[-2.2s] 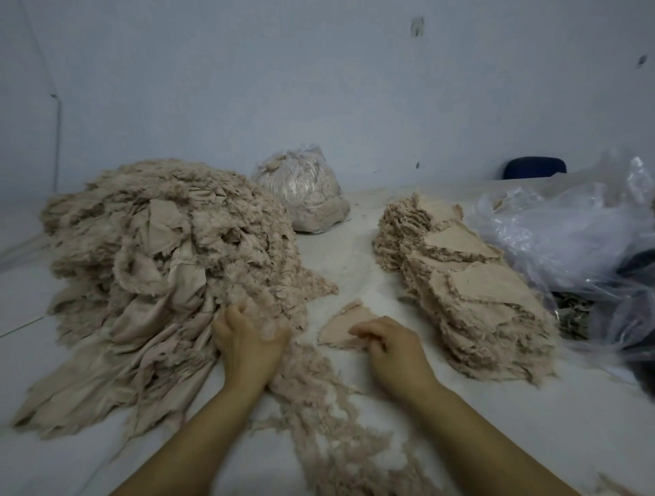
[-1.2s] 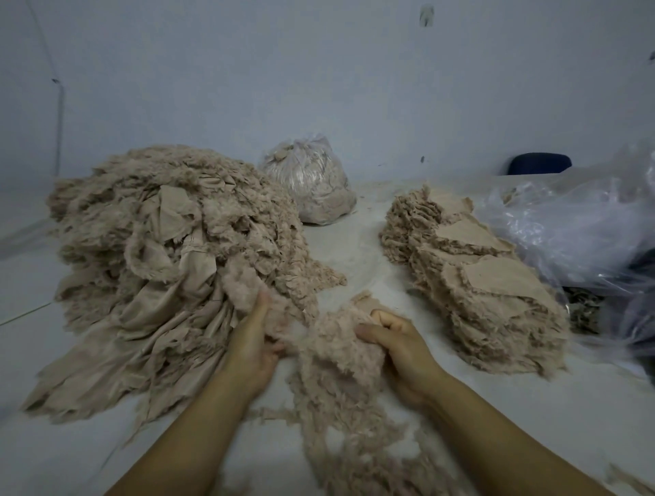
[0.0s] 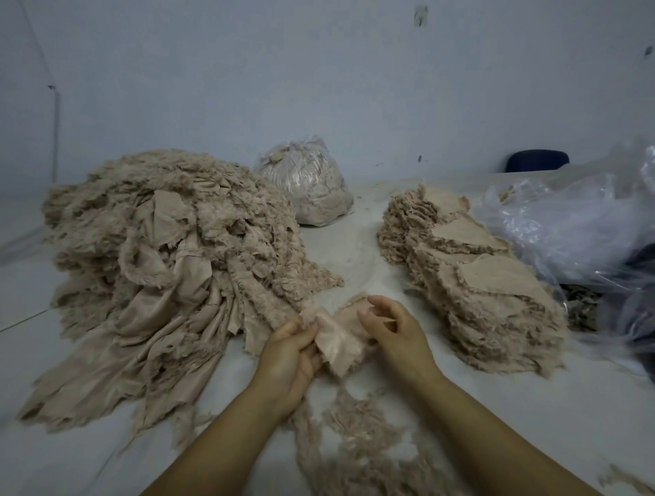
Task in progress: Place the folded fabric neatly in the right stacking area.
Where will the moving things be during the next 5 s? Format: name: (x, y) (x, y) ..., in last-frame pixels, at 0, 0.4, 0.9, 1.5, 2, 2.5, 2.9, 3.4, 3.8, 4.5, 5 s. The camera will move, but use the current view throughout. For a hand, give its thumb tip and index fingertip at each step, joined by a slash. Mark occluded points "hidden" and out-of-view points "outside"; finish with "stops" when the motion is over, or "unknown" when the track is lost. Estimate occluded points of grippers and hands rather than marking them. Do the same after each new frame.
beige satin fabric piece: (340, 337) (331, 346) (370, 300) (365, 303) stops
beige satin fabric piece: hidden hidden hidden hidden (318, 363) (307, 367) (326, 341) (343, 336) (337, 333) (348, 346) (343, 363)
long frayed beige fabric strip: (305, 430) (305, 430) (305, 430) (304, 383) (292, 419) (289, 432) (310, 424) (302, 407) (309, 404) (306, 408) (307, 401)
left hand: (319, 325)/(328, 315) (328, 315)/(346, 325) (351, 273)/(346, 291) (294, 313)/(287, 337) (282, 286)/(286, 319) (299, 340)/(306, 322) (314, 313)/(328, 315) (328, 319)/(330, 318) (329, 317)/(330, 329) (318, 322)/(326, 321) (332, 325)/(343, 324)
right hand: (360, 310)/(361, 304) (327, 335)/(329, 325) (388, 302)/(388, 306) (368, 319)/(361, 316) (332, 339)/(325, 349) (333, 326)/(323, 339) (346, 319)/(355, 336) (358, 314)/(358, 312) (329, 345)/(336, 313) (371, 305)/(375, 311) (319, 336)/(329, 305)

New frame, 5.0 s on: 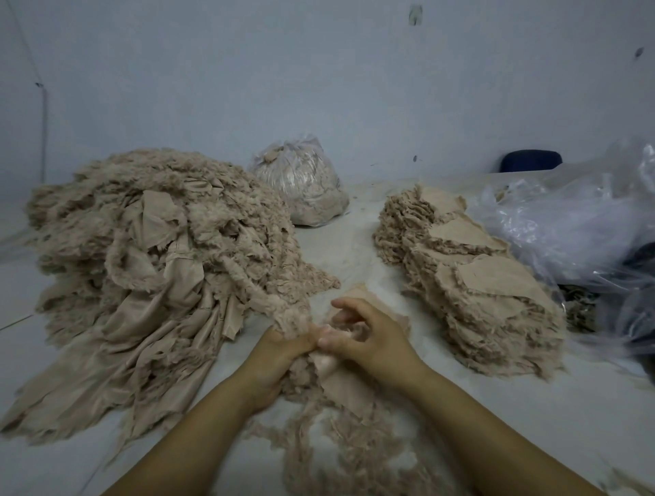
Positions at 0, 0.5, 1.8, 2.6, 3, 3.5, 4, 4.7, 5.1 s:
beige satin fabric piece: (340, 370) (337, 318) (378, 314) stops
beige satin fabric piece: hidden hidden (314, 339) (359, 320) (314, 344) (318, 346) (294, 312) (319, 354) (339, 353)
long frayed beige fabric strip: (302, 409) (308, 394) (300, 408) (302, 397) (293, 410) (288, 412) (304, 402) (301, 414) (301, 414)
left hand: (328, 329)/(339, 327) (316, 328)/(314, 329) (286, 297)/(295, 298) (285, 289)/(271, 299) (308, 309)/(330, 313) (312, 302)/(338, 312) (285, 284)/(310, 280) (315, 325)/(336, 305) (309, 305)/(323, 317)
right hand: (314, 340)/(325, 308) (364, 279)/(359, 273) (320, 318)/(329, 324) (377, 300)/(387, 300) (334, 312)/(340, 296) (322, 348)/(323, 294) (311, 331)/(307, 338) (323, 331)/(335, 321) (352, 311)/(360, 318)

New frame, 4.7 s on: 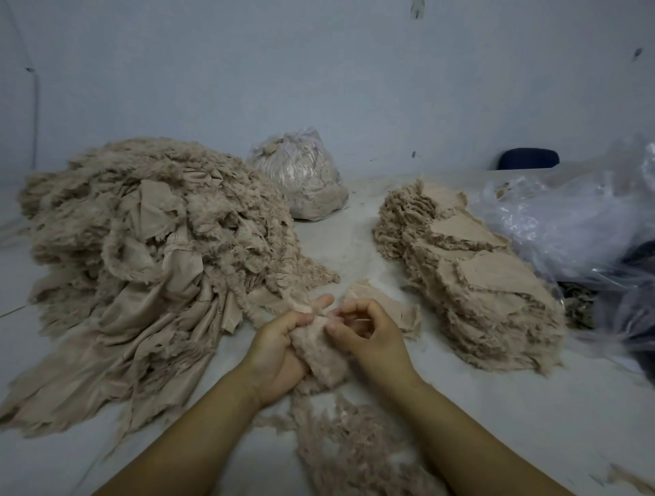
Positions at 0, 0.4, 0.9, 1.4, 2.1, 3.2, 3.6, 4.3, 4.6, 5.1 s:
small stack of beige fabric pieces: hidden hidden hidden hidden (363, 327) (469, 269) hidden hidden hidden hidden
beige satin fabric piece: (387, 306) (387, 306) (387, 306) (387, 306) (387, 306) (512, 256) hidden hidden hidden hidden
beige satin fabric piece: (321, 348) (341, 346) (335, 342) (331, 333) (380, 300) (472, 241) (482, 256) (480, 262) stops
beige satin fabric piece: hidden hidden hidden hidden hidden hidden hidden hidden (339, 370) (340, 356)
long frayed beige fabric strip: (305, 414) (305, 414) (305, 414) (305, 414) (305, 414) (305, 414) (305, 414) (318, 445) (338, 449) (341, 431)
left hand: (317, 319)/(337, 299) (310, 298)/(324, 311) (333, 319)/(320, 302) (308, 313)/(310, 313) (356, 270)/(352, 287) (457, 241)/(438, 235) (360, 299)/(362, 295) (302, 366)/(299, 386) (302, 311)/(312, 329) (318, 320)/(317, 303)
right hand: (324, 324)/(337, 315) (354, 305)/(362, 312) (341, 324)/(336, 305) (346, 327)/(345, 290) (409, 299)/(406, 272) (523, 239)/(536, 226) (446, 278)/(443, 266) (380, 404)/(376, 415) (372, 333)/(359, 334) (324, 336)/(347, 335)

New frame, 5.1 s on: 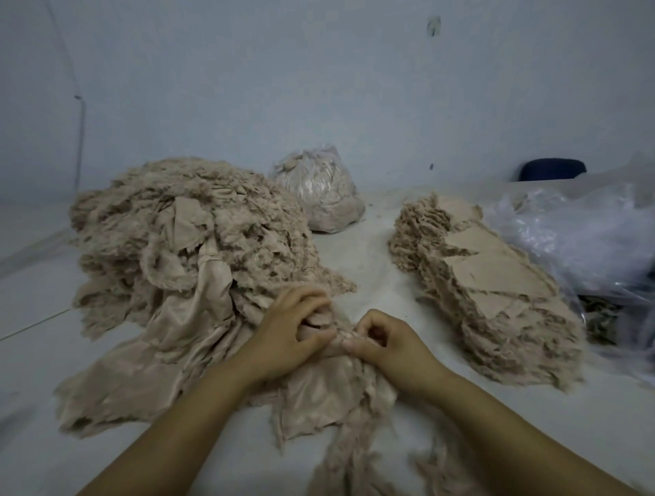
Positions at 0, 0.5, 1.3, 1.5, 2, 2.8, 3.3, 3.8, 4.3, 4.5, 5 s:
beige satin fabric piece: (353, 363) (390, 332) (351, 330) (328, 316) (358, 337) (389, 331) (394, 320) (391, 329) (391, 329) (391, 329) hidden
beige satin fabric piece: hidden hidden hidden hidden hidden hidden hidden (315, 378) (330, 347) (331, 355) (367, 332)
long frayed beige fabric strip: (353, 435) (372, 405) (369, 411) (369, 414) (369, 407) (373, 389) (362, 415) (362, 415) (334, 433) (337, 432) (339, 419)
left hand: (333, 328)/(332, 312) (295, 308)/(294, 326) (338, 304)/(347, 310) (302, 295)/(313, 291) (355, 307)/(363, 314) (302, 287)/(309, 310) (320, 321)/(329, 317) (311, 375)/(311, 368) (340, 366)/(341, 367) (323, 326)/(332, 344) (355, 341)/(348, 358)
right hand: (339, 343)/(360, 343) (395, 304)/(402, 319) (352, 338)/(355, 332) (352, 344)/(364, 362) (369, 310)/(366, 327) (407, 308)/(405, 320) (400, 332)/(391, 317) (336, 392)/(341, 391) (327, 334)/(335, 353) (329, 345)/(332, 361) (382, 309)/(376, 322)

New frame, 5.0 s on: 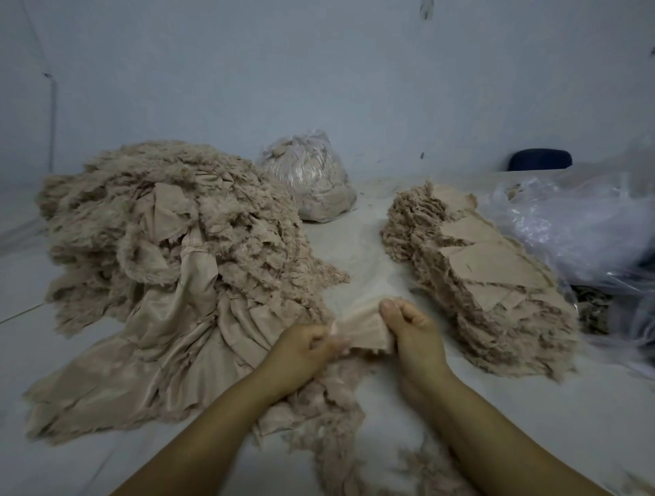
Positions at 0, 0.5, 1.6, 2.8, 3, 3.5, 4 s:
beige satin fabric piece: (363, 327) (381, 304) (369, 322) (403, 310) stops
beige satin fabric piece: hidden hidden hidden (341, 332) (335, 316) (349, 320) (354, 342)
beige satin fabric piece: hidden hidden hidden (334, 369) (326, 370) (305, 342) (302, 354)
long frayed beige fabric strip: (338, 424) (348, 422) (345, 439) stops
left hand: (350, 335)/(343, 354) (342, 353)/(347, 343) (300, 349)/(318, 360) (286, 315)/(274, 347) (320, 324)/(313, 346) (311, 299)/(321, 294) (323, 294)/(334, 303)
right hand: (378, 302)/(372, 315) (393, 274)/(384, 277) (369, 327)/(363, 320) (346, 318)/(348, 341) (342, 317)/(343, 341) (370, 290)/(354, 321) (335, 323)/(332, 320)

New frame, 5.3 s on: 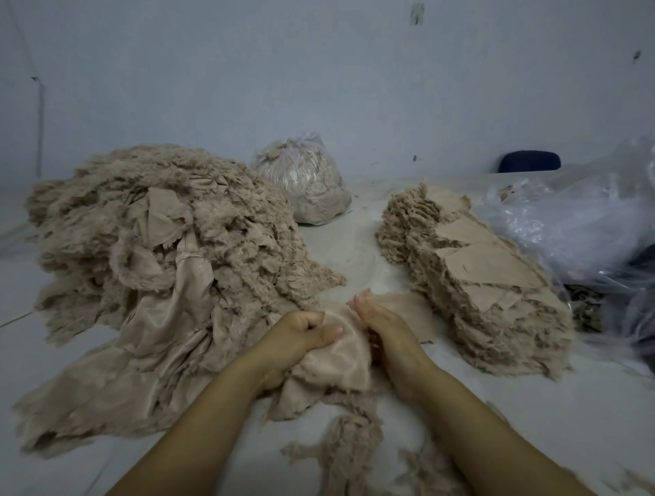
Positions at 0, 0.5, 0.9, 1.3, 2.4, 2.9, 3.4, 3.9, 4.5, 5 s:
beige satin fabric piece: (340, 350) (347, 359) (311, 317) (307, 311) (326, 330) (296, 306) (350, 304) (387, 307) stops
beige satin fabric piece: (297, 391) (292, 394) (297, 375) (302, 369) (307, 388) (292, 364) (301, 360) (305, 357) (298, 322) (300, 328)
left hand: (343, 330)/(349, 336) (343, 349)/(349, 358) (314, 310)/(328, 307) (308, 286)/(317, 300) (330, 299)/(341, 305) (292, 282)/(301, 283) (307, 287)/(315, 292) (317, 283)/(322, 297) (288, 290)/(300, 294) (286, 282)/(299, 284)
right hand: (347, 298)/(339, 321) (348, 313)/(361, 319) (357, 299)/(341, 317) (350, 310)/(349, 327) (346, 310)/(323, 336) (375, 307)/(365, 328) (362, 279)/(366, 288) (315, 324)/(314, 332) (337, 328)/(339, 308) (306, 364)/(315, 356)

